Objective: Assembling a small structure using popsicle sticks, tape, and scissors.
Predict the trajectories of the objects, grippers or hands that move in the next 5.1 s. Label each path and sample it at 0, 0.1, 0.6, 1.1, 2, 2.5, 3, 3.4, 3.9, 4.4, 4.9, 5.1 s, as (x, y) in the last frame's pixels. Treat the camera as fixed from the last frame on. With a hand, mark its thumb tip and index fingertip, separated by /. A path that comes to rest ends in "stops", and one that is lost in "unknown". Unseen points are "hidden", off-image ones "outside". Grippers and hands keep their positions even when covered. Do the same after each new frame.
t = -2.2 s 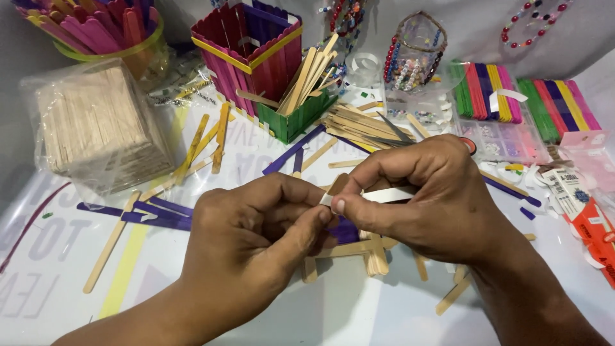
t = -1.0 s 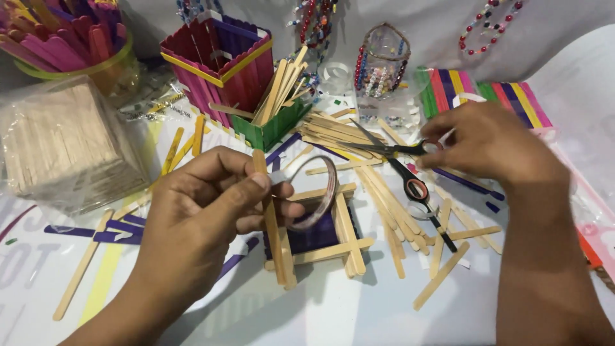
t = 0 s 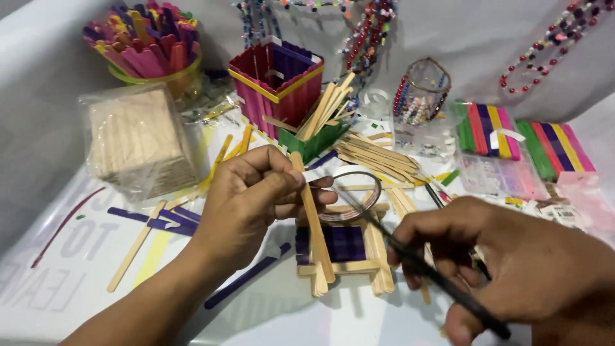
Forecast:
plain wooden popsicle stick: (312, 217) (309, 215) (303, 196) (309, 210) (311, 214) (308, 213) (314, 215) (313, 229) (307, 230) (297, 239) (308, 297) (310, 287)
roll of white tape: (348, 197) (346, 192) (326, 163) (321, 160) (326, 165) (328, 162) (327, 174) (336, 168) (329, 167) (343, 185) (376, 255) (373, 266)
black-handled scissors: (408, 258) (406, 258) (352, 241) (326, 221) (324, 221) (319, 218) (326, 221) (345, 229) (374, 278) (438, 183) (407, 171) (407, 171)
left hand: (300, 177)/(291, 180) (295, 174)/(288, 178) (281, 161)/(274, 176) (292, 168)/(286, 183) (299, 175)/(287, 188) (298, 177)/(283, 190) (306, 185)/(288, 195) (306, 187)/(289, 201) (303, 183)/(286, 193) (306, 201)/(289, 204) (335, 270)/(313, 276) (333, 255)/(309, 259)
right hand: (444, 340)/(396, 276) (433, 340)/(414, 295) (358, 321)/(366, 273) (313, 301)/(317, 238) (301, 301)/(326, 258) (302, 297)/(318, 250) (308, 306)/(311, 237) (383, 304)/(341, 279) outside/(351, 282) (451, 221)/(461, 186) (367, 270)/(347, 204) (374, 250)/(353, 219)

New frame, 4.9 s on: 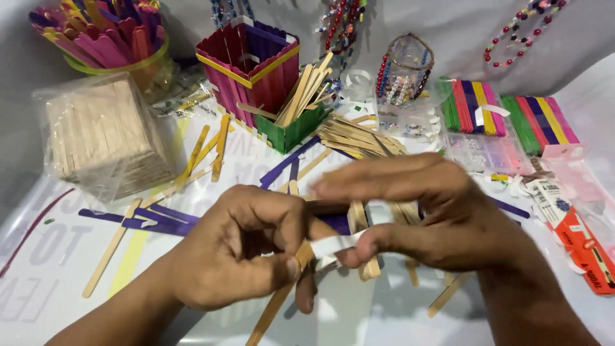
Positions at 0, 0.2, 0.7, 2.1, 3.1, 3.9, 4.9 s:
plain wooden popsicle stick: (279, 296) (283, 284) (309, 203) (319, 175) (319, 178) (329, 185) (340, 182)
roll of white tape: (354, 245) (351, 257) (389, 194) (396, 205) (391, 206) (385, 211) (420, 218)
left hand: (304, 266)/(286, 272) (305, 249)/(282, 254) (305, 198)/(301, 165) (318, 223)/(334, 154) (316, 222)/(332, 156) (325, 232)/(343, 160) (330, 230)/(339, 210)
right hand: (346, 260)/(322, 193) (352, 240)/(329, 209) (391, 169)/(394, 160) (344, 214)/(356, 211) (338, 217)/(355, 219) (330, 228)/(356, 228) (341, 225)/(359, 222)

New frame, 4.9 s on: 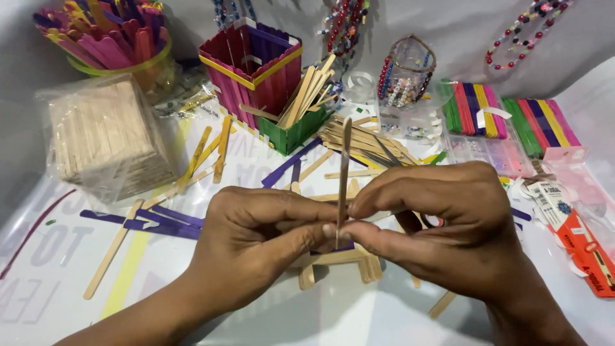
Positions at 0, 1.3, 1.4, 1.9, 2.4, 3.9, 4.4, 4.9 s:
plain wooden popsicle stick: (342, 185) (261, 136) (256, 134) (270, 145) (256, 133) (256, 139) (260, 143) (271, 152)
roll of white tape: (423, 221) (318, 206) (316, 204) (321, 210) (312, 206) (308, 185) (315, 188) (323, 190)
black-handled scissors: (392, 160) (410, 176) (413, 177) (442, 155) (397, 141) (329, 229) (332, 233) (340, 236)
left hand: (332, 233)/(342, 213) (285, 175)/(278, 166) (279, 173)/(276, 166) (288, 181)/(287, 184) (275, 170)/(278, 173) (285, 183)/(274, 193) (292, 188)/(279, 198) (301, 193)/(289, 200)
right hand: (343, 228)/(362, 224) (431, 222)/(448, 189) (436, 217)/(447, 185) (455, 185)/(445, 152) (492, 212)/(389, 193) (326, 309)/(330, 225) (318, 305)/(341, 243) (315, 297)/(351, 260)

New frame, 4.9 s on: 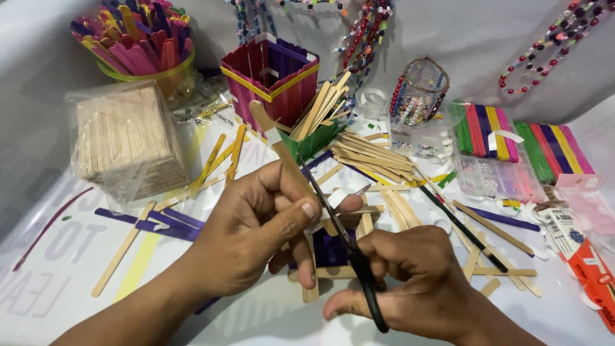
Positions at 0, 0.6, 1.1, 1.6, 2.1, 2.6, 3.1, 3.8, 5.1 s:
plain wooden popsicle stick: (290, 164) (259, 124) (291, 189) (334, 274) (353, 298) (346, 282) (348, 285) (359, 286) (351, 283)
roll of white tape: (336, 204) (306, 179) (276, 169) (242, 151) stops
black-handled scissors: (354, 252) (433, 174) (425, 197) (430, 199) (430, 197) stops
left hand: (317, 206)/(304, 213) (282, 153)/(271, 160) (276, 157)/(279, 146) (320, 263)/(331, 253) (355, 290)/(349, 289) (362, 278)/(368, 253) (358, 269)/(357, 271) (369, 281)/(362, 284) (360, 270)/(358, 269)
right hand: (324, 311)/(361, 276) (435, 219)/(457, 163) (427, 244)/(432, 200) (474, 219)/(474, 216) (422, 231)/(402, 205) (379, 230)/(384, 224) (374, 260)/(369, 256) (378, 276)/(373, 258) (372, 255)/(368, 252)

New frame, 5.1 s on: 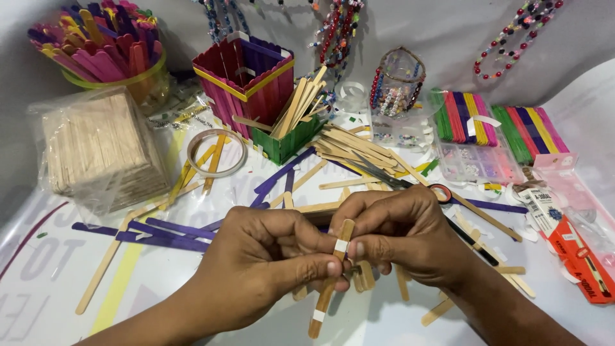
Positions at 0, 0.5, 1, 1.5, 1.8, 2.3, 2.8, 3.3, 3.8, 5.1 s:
plain wooden popsicle stick: (331, 279) (332, 286) (337, 284) (339, 287) (335, 279) (333, 290) (336, 257) (335, 246) (305, 222) (335, 271)
left hand: (338, 265)/(337, 264) (340, 274)/(341, 266) (345, 282)/(339, 285) (343, 285)/(342, 276) (341, 276)/(339, 272) (340, 280)/(344, 272) (350, 277)/(344, 252) (338, 254)/(333, 243) (301, 215)/(301, 210) (348, 280)/(342, 283)
right hand: (350, 249)/(346, 247) (352, 253)/(346, 246) (344, 273)/(354, 263) (352, 283)/(353, 257) (349, 259)/(353, 258) (353, 260)/(351, 250) (348, 255)/(357, 256) (364, 246)/(364, 242) (388, 176)/(396, 200) (364, 242)/(369, 244)

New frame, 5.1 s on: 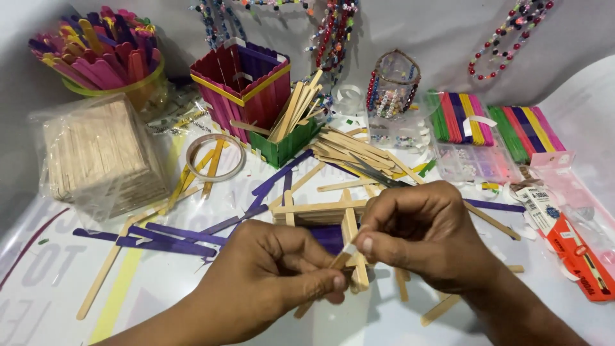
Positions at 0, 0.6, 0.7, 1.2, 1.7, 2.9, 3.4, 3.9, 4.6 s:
plain wooden popsicle stick: (332, 272) (332, 267) (332, 278) (327, 280) (316, 301) (330, 301) (339, 294) (335, 285) (338, 271)
left hand: (345, 280)/(339, 284) (337, 273)/(335, 278) (337, 281)/(340, 286) (333, 269)/(349, 274) (330, 270)/(332, 281) (335, 288)/(334, 286) (333, 300)/(336, 283) (334, 288)/(332, 276) (341, 281)/(337, 269)
right hand: (359, 243)/(365, 244) (355, 251)/(351, 249) (354, 255)/(342, 222) (362, 234)/(353, 230) (342, 254)/(332, 252) (345, 268)/(332, 264) (357, 251)/(339, 244) (357, 246)/(335, 223) (349, 253)/(352, 255)

